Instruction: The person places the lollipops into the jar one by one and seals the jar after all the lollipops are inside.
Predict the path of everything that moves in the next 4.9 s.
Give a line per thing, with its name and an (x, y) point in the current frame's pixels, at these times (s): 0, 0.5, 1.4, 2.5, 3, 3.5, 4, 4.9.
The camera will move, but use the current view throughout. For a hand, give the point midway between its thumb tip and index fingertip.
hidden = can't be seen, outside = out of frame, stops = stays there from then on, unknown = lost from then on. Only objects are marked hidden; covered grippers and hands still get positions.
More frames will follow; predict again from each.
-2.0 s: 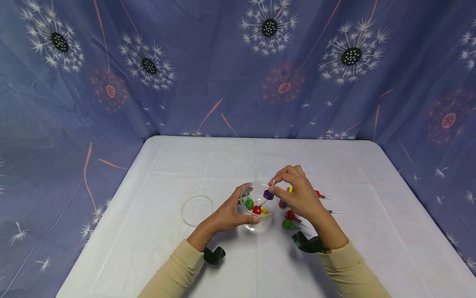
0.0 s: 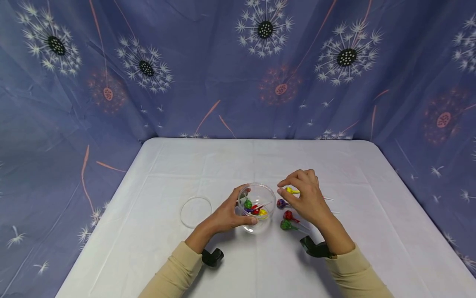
purple lollipop: (318, 212) (318, 212) (318, 212) (317, 210) (319, 210) (311, 201) (285, 193) (257, 199)
right hand: (283, 191) (311, 193) (335, 210) (338, 214) (332, 205) (319, 195) (293, 186) (261, 194)

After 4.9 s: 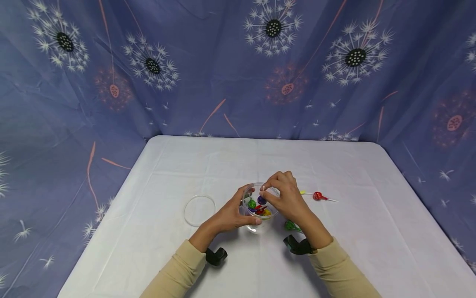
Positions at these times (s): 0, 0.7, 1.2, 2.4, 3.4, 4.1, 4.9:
right hand: (266, 194) (266, 192) (285, 188) (330, 190) (336, 201) (337, 199) (327, 191)

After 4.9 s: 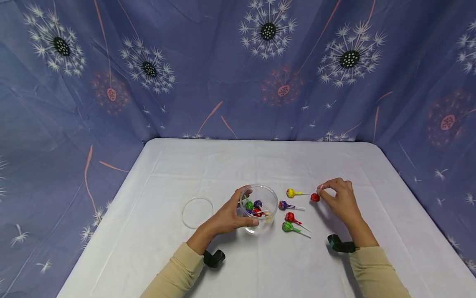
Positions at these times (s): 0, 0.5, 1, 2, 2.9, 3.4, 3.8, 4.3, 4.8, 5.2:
red lollipop: (315, 198) (300, 190) (281, 189) (257, 201) (252, 212) stops
right hand: (324, 191) (309, 183) (289, 182) (260, 196) (272, 193) (293, 202) (304, 213) (309, 223) (306, 233) (307, 235)

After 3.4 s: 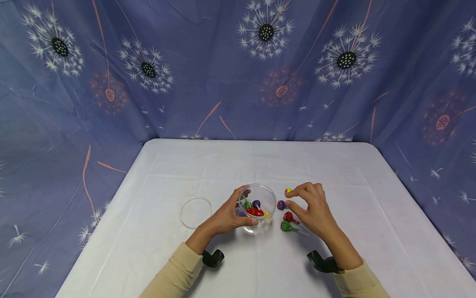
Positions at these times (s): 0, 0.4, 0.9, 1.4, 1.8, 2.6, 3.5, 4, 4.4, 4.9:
green lollipop: (286, 226) (286, 226) (286, 226) (286, 226) (286, 226) (286, 225) (287, 201) (271, 195) (264, 198) (261, 206)
right hand: (291, 201) (302, 212) (307, 223) (305, 233) (305, 234) (305, 226) (296, 195) (278, 189) (269, 191) (268, 196)

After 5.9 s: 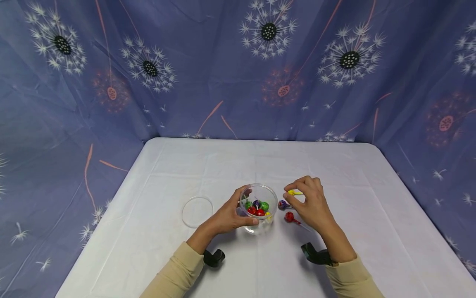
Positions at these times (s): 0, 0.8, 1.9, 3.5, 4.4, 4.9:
red lollipop: (289, 217) (289, 217) (289, 217) (289, 218) (294, 202) (275, 194)
right hand: (289, 195) (305, 213) (307, 228) (306, 218) (303, 196) (282, 187)

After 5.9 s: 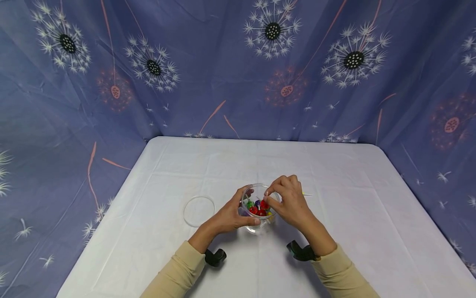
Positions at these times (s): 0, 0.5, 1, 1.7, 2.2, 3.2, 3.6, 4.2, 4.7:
purple lollipop: (285, 206) (285, 206) (285, 206) (285, 206) (285, 206) (285, 205) (285, 206) (296, 209) (290, 195)
right hand: (270, 199) (270, 197) (284, 190) (301, 193) (303, 202) (303, 209) (303, 209) (303, 202) (298, 189)

